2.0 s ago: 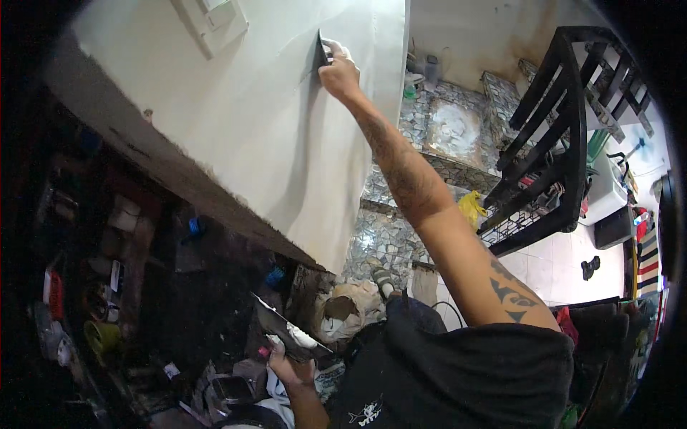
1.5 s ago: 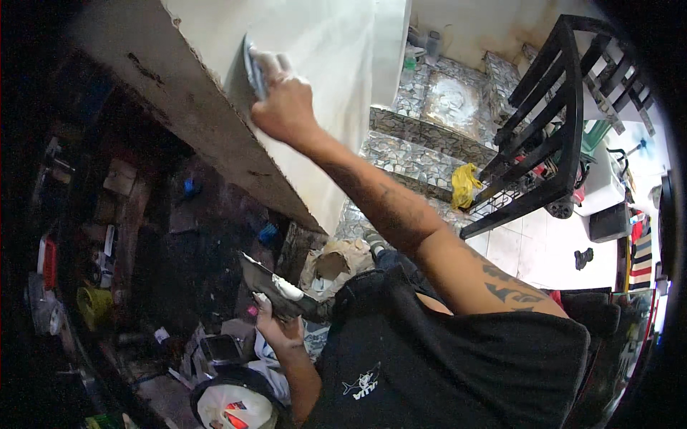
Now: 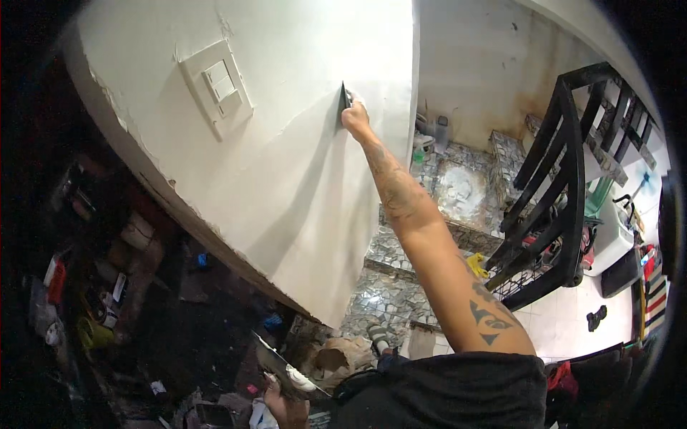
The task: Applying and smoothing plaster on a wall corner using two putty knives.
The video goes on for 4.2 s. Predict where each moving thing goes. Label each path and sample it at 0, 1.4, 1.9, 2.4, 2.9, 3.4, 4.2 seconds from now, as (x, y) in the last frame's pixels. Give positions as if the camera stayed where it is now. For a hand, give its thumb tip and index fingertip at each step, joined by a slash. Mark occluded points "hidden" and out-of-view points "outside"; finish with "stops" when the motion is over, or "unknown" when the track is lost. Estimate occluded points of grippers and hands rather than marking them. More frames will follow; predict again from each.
metal putty knife with dark grip: (345, 99) (306, 326) (365, 289) (357, 101) (299, 130) (240, 259) (358, 243)
wide putty knife loaded with plaster: (286, 371) (276, 352) (294, 361) (271, 369) (271, 372) (279, 386) (262, 368)
left hand: (261, 378)/(274, 369) (262, 363)/(267, 353) (277, 372)/(286, 357) (260, 379)/(263, 358) (255, 381)/(269, 371) (267, 396)/(272, 379) (259, 379)/(262, 365)
right hand: (348, 111)/(347, 92) (329, 346)/(304, 309) (380, 296)/(356, 282) (363, 112)/(362, 94) (311, 155)/(308, 121) (269, 284)/(248, 244) (365, 254)/(351, 235)

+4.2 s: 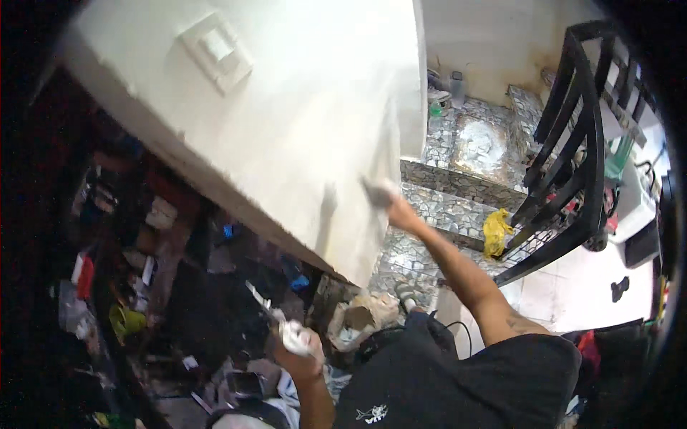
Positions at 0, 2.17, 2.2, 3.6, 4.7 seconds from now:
metal putty knife with dark grip: (376, 193) (350, 277) (348, 282) (278, 171) (368, 269)
wide putty knife loaded with plaster: (277, 320) (319, 264) (318, 263) (311, 314) (317, 275)
left hand: (274, 331)/(277, 316) (314, 278)/(319, 275) (314, 277)/(316, 274) (292, 317)/(297, 304) (309, 291)/(303, 284)
right hand: (383, 204)/(367, 185) (374, 290)/(348, 280) (375, 292)/(349, 283) (292, 196)/(287, 158) (379, 283)/(360, 263)

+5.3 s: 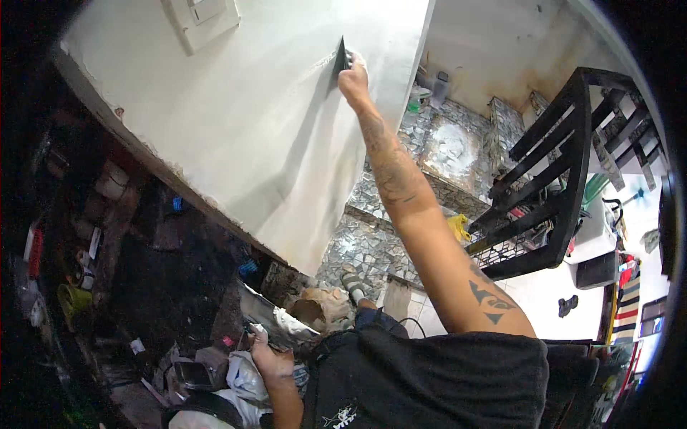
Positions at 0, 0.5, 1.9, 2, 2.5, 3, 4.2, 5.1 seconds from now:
metal putty knife with dark grip: (341, 59) (291, 108) (328, 73) (313, 88) (271, 262) (343, 291) (370, 115) (346, 251)
wide putty knife loaded with plaster: (275, 319) (263, 317) (244, 319) (248, 323) (252, 306) (286, 297) (306, 307) (275, 318)
left hand: (257, 328)/(260, 315) (250, 326)/(250, 312) (230, 336)/(240, 321) (234, 336)/(242, 321) (245, 320)/(245, 307) (276, 305)/(273, 294) (302, 297)/(302, 292) (264, 330)/(264, 316)
right hand: (351, 71)/(351, 53) (295, 135)/(298, 98) (329, 93)/(334, 66) (311, 112)/(316, 80) (281, 283)/(260, 249) (370, 296)/(337, 286) (378, 132)/(381, 109) (366, 254)/(352, 246)

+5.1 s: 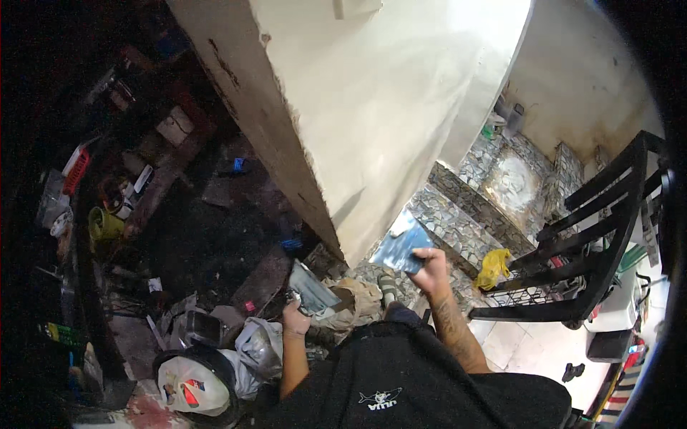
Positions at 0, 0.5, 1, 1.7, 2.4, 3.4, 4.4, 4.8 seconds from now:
metal putty knife with dark grip: (401, 243) (334, 81) (334, 127) (377, 235) (421, 208) (359, 173) (435, 262) (426, 259)
wide putty knife loaded with plaster: (310, 291) (320, 294) (310, 298) (319, 288) (337, 286) (319, 298) (392, 268) (410, 253)
left hand: (296, 300)/(300, 286) (324, 308)/(318, 300) (301, 308)/(297, 295) (308, 294)/(308, 285) (334, 297)/(334, 281) (306, 300)/(303, 290) (385, 263)/(385, 255) (411, 238)/(413, 241)
right hand: (419, 251)/(408, 241) (355, 102)/(331, 77) (330, 154)/(321, 129) (379, 252)/(376, 226) (431, 230)/(407, 202) (354, 189)/(343, 172) (445, 282)/(434, 253) (433, 269)/(421, 253)

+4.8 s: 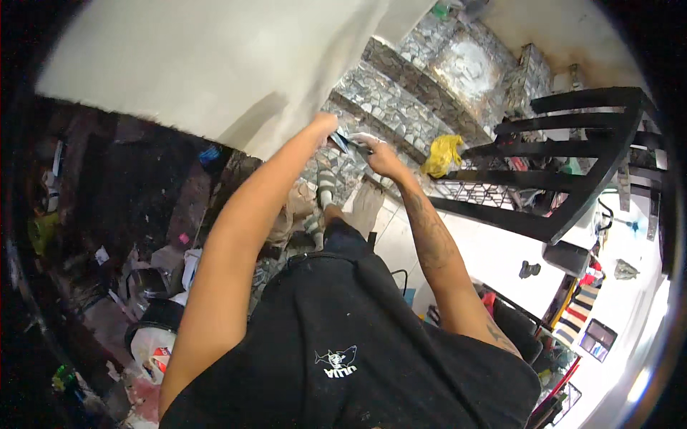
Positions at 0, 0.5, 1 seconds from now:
metal putty knife with dark grip: (360, 147) (306, 140) hidden
wide putty knife loaded with plaster: (339, 140) (269, 193) (238, 249)
left hand: (338, 124)/(341, 127) (265, 170)/(260, 167) (228, 241)/(224, 242)
right hand: (370, 159)/(352, 141) (335, 145)/(319, 119) unknown

